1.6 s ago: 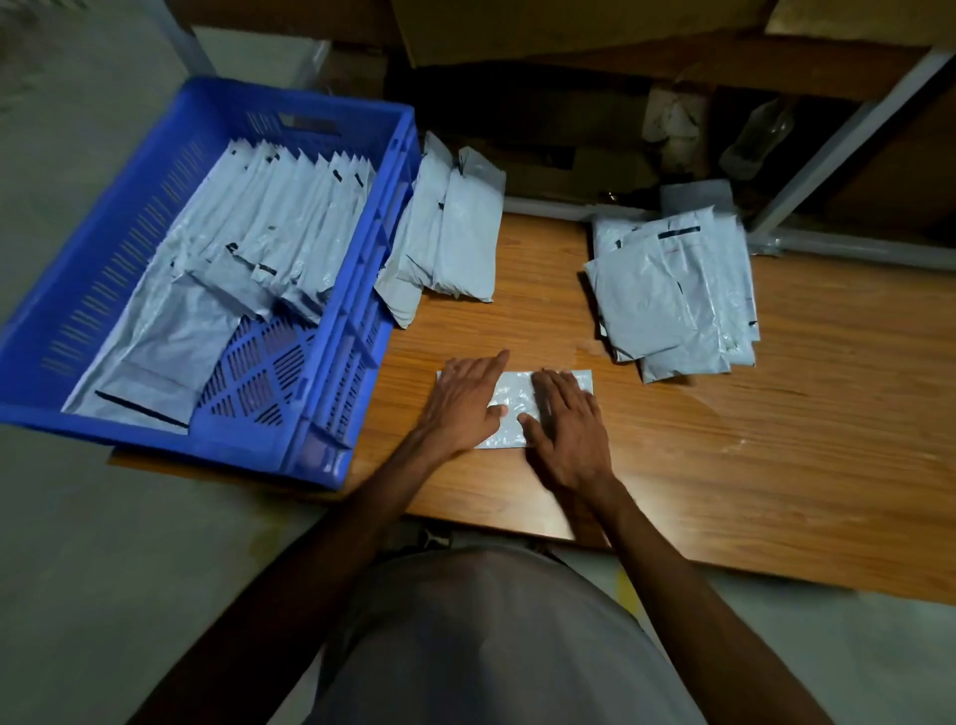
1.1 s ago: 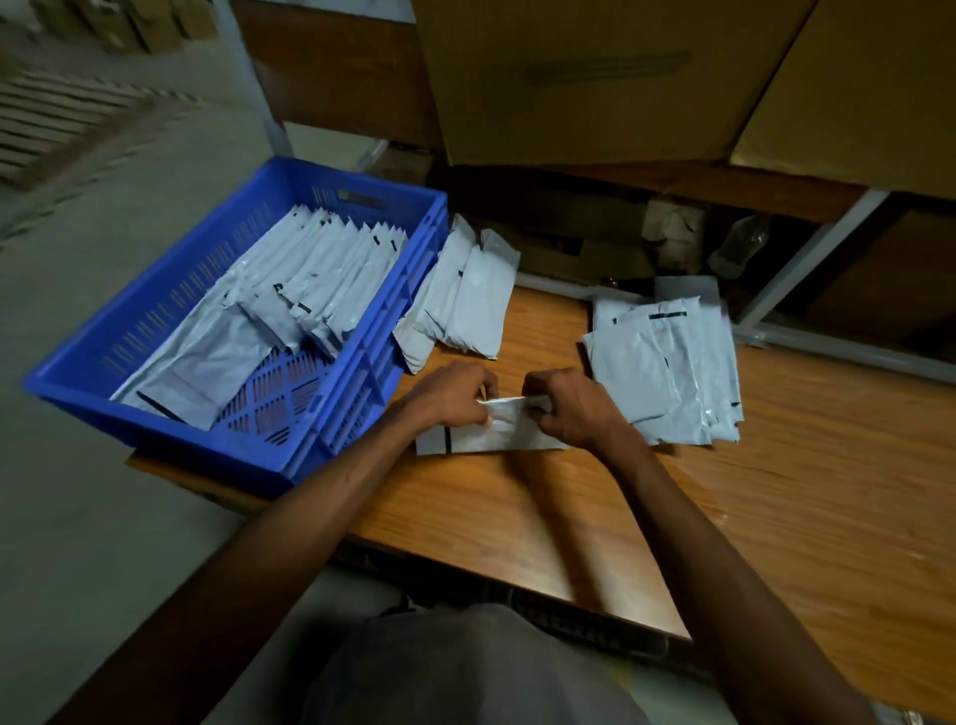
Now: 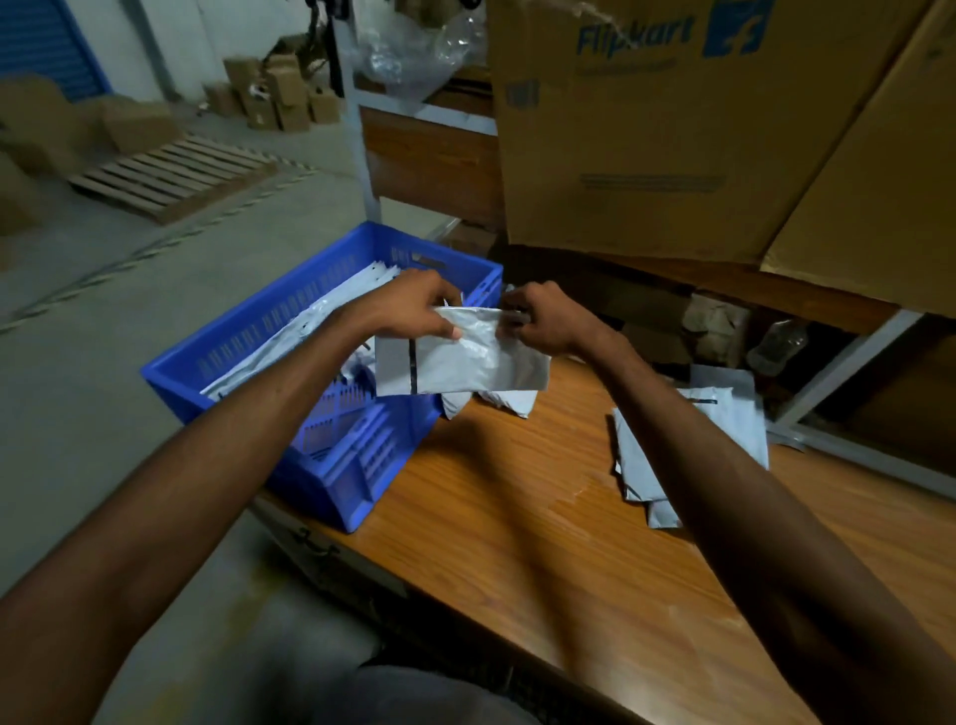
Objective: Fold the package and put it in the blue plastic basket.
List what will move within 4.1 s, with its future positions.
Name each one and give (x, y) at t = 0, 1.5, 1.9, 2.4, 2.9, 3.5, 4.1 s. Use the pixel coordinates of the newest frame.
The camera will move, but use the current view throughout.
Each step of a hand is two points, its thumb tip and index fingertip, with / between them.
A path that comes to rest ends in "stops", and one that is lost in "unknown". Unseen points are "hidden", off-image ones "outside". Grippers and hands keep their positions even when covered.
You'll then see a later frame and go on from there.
long white plastic mailer with black stripe: (462, 353) (259, 348) (267, 361) (279, 365) (288, 374) stops
left hand: (459, 336)/(454, 325) (247, 318)/(238, 310) (254, 334)/(245, 330) (256, 353)/(251, 345) (272, 369)/(274, 353) (262, 372)/(261, 359) (271, 356)/(270, 349)
right hand: (509, 331)/(505, 327) (286, 294)/(278, 285) (294, 308)/(287, 305) (337, 327)/(331, 316) (329, 332)/(323, 315) (318, 336)/(310, 333) (312, 335)/(309, 332)

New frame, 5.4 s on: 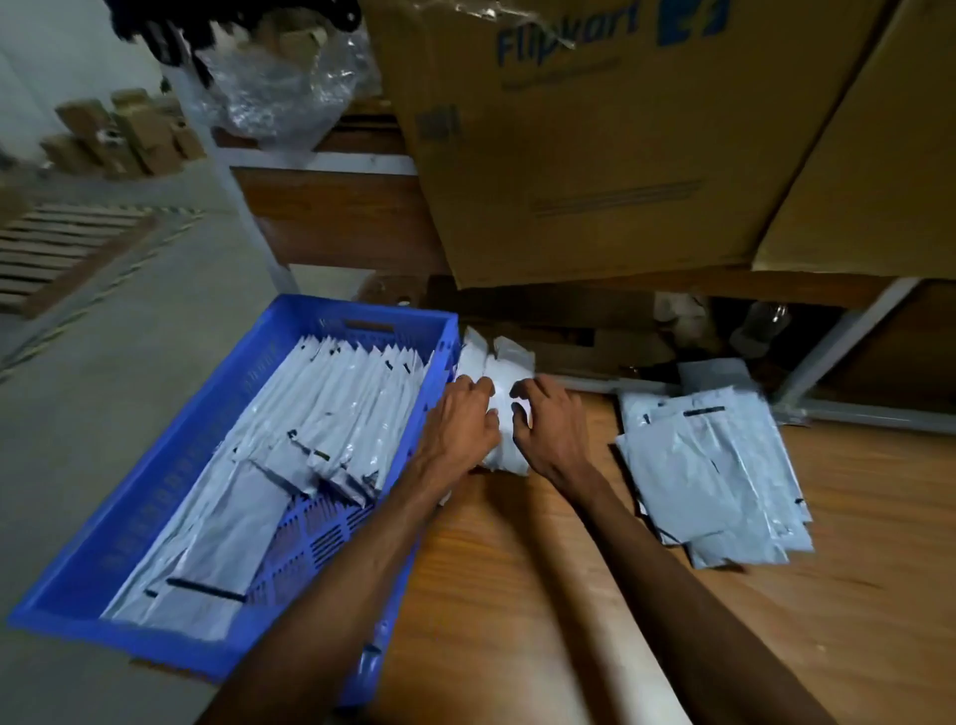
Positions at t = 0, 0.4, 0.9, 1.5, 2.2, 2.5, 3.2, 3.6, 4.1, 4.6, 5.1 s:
long white plastic mailer with black stripe: (508, 407) (511, 404) (526, 474) (563, 625) (565, 626) (566, 628) (565, 627) (561, 624) (560, 623) (577, 608) (568, 620)
left hand: (494, 408)/(488, 390) (503, 451)/(470, 425) (569, 563)/(561, 539) (578, 637)/(573, 588) (567, 621)/(560, 573) (566, 619)/(562, 569) (550, 614)/(543, 565) (546, 613)/(541, 562) (537, 613)/(542, 561) (529, 611)/(547, 578) (542, 624)/(536, 579)
right hand: (519, 409)/(515, 398) (532, 455)/(527, 448) (582, 519)/(579, 509) (621, 648)/(612, 608) (604, 630)/(612, 585) (602, 626)/(610, 579) (584, 629)/(589, 581) (579, 627)/(584, 576) (597, 625)/(595, 579) (636, 643)/(622, 589) (603, 635)/(604, 590)

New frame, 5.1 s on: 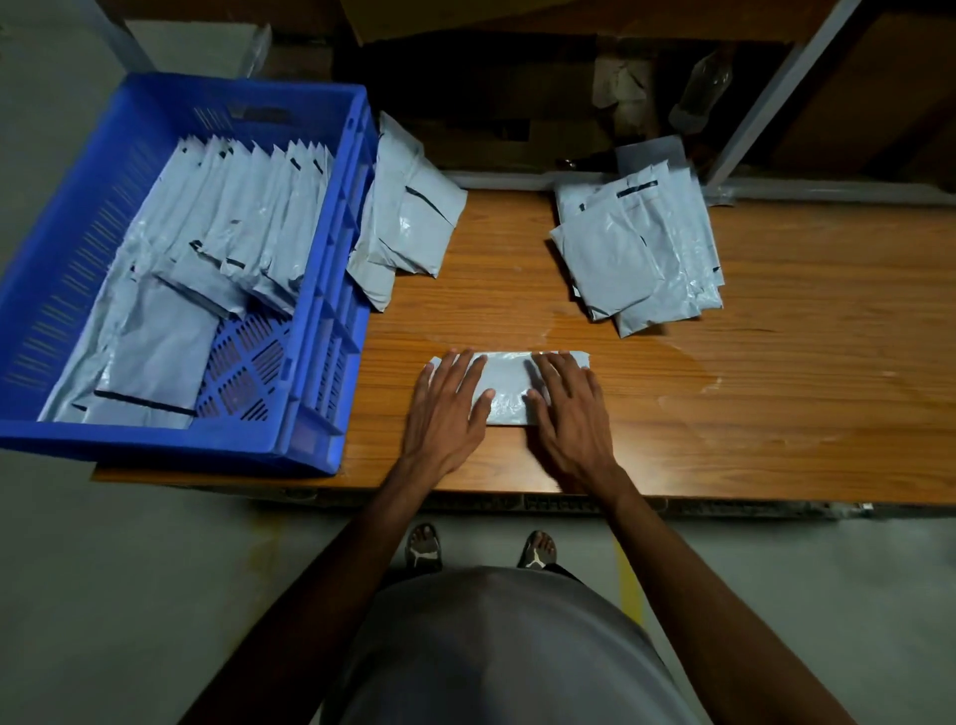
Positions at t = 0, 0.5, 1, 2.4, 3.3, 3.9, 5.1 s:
long white plastic mailer with black stripe: (509, 389) (508, 384) (508, 384) (508, 385) (505, 381) (508, 386) (267, 209)
left hand: (485, 391)/(479, 359) (487, 388)/(486, 350) (488, 388)/(485, 351) (520, 388)/(516, 354) (486, 388)/(473, 347) (493, 387)/(480, 336) (219, 196)/(250, 174)
right hand: (539, 389)/(540, 357) (528, 387)/(530, 348) (527, 387)/(529, 350) (553, 388)/(552, 354) (520, 383)/(521, 345) (519, 384)/(528, 346) (271, 226)/(297, 221)

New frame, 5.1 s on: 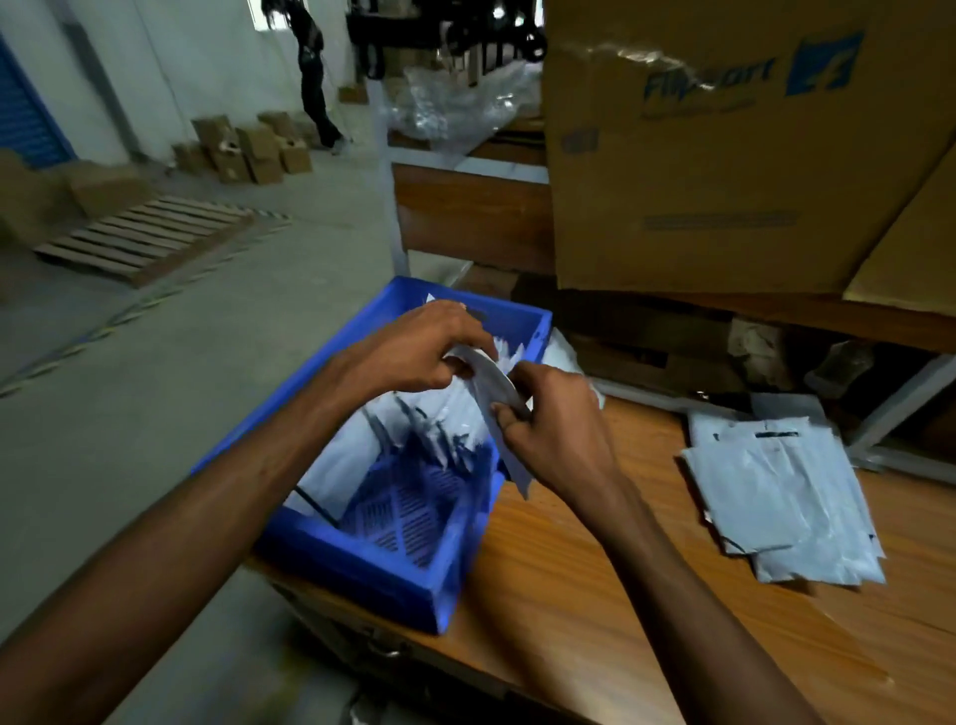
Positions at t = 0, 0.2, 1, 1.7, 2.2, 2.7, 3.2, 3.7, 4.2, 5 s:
long white plastic mailer with black stripe: (496, 392) (396, 375) (327, 443) (328, 440) (315, 444) (311, 441) (323, 449) (341, 469) (343, 476) (343, 479)
left hand: (460, 373)/(487, 364) (378, 369)/(408, 366) (326, 402)/(357, 418) (365, 387)/(351, 373) (331, 380)/(336, 369) (326, 371)/(331, 358) (340, 389)/(350, 373) (357, 422)/(372, 397) (348, 433)/(360, 404) (359, 387)/(372, 371)
right hand: (501, 406)/(522, 408) (397, 391)/(408, 394) (320, 447)/(330, 451) (314, 462)/(318, 458) (365, 440)/(378, 423) (355, 416)/(382, 419) (382, 411)/(400, 417) (369, 457)/(372, 465) (347, 452)/(367, 481) (393, 418)/(411, 419)

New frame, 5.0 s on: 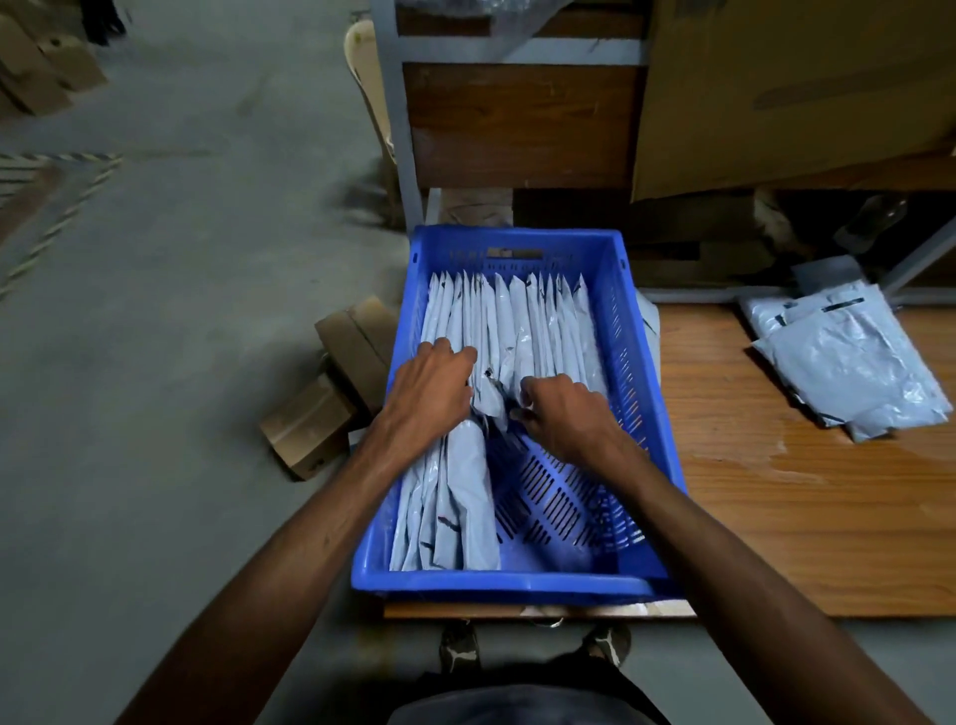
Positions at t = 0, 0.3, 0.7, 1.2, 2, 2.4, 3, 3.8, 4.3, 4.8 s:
small white plastic mailer: (820, 368) (820, 368) (820, 368) (822, 362) (806, 482) (805, 486) (800, 485) (801, 483) (811, 490) (819, 503)
left hand: (461, 385)/(462, 361) (539, 343)/(537, 311) (709, 338)/(708, 307) (786, 404)/(773, 380) (798, 466)/(784, 431) (801, 473)/(777, 438) (793, 477)/(773, 438) (797, 477)/(771, 440) (794, 485)/(791, 434) (806, 532)/(794, 495)
right hand: (517, 409)/(535, 404) (586, 350)/(590, 332) (749, 338)/(753, 323) (827, 411)/(840, 386) (862, 482)/(834, 454) (845, 486)/(831, 450) (835, 483)/(824, 444) (829, 481)/(819, 442) (866, 490)/(856, 465) (882, 529)/(851, 497)

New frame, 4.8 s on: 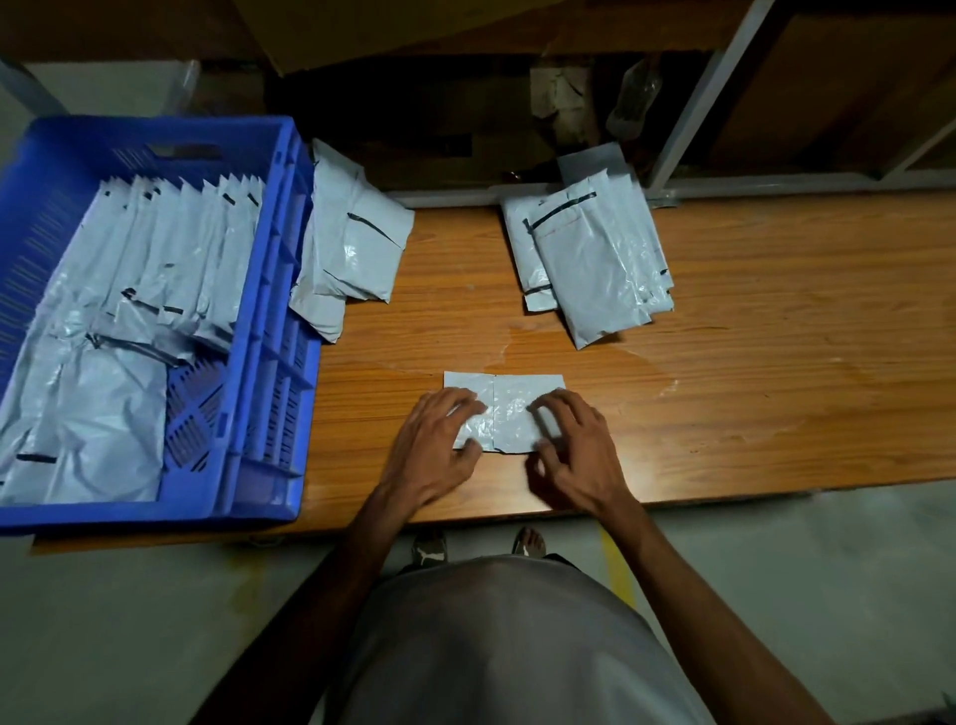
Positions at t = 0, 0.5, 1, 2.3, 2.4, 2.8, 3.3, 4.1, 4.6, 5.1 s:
left hand: (475, 440)/(482, 405) (490, 401)/(482, 363) (491, 402)/(483, 363) (479, 415)/(476, 378) (483, 407)/(475, 369) (484, 406)/(481, 367) (485, 407)/(483, 368) (477, 409)/(468, 369) (478, 409)/(470, 369) (483, 409)/(481, 375)
right hand: (542, 433)/(537, 403) (525, 404)/(525, 367) (524, 402)/(526, 363) (528, 417)/(527, 380) (521, 410)/(523, 369) (517, 408)/(518, 367) (517, 408)/(517, 367) (531, 406)/(527, 369) (529, 407)/(525, 369) (517, 410)/(524, 381)

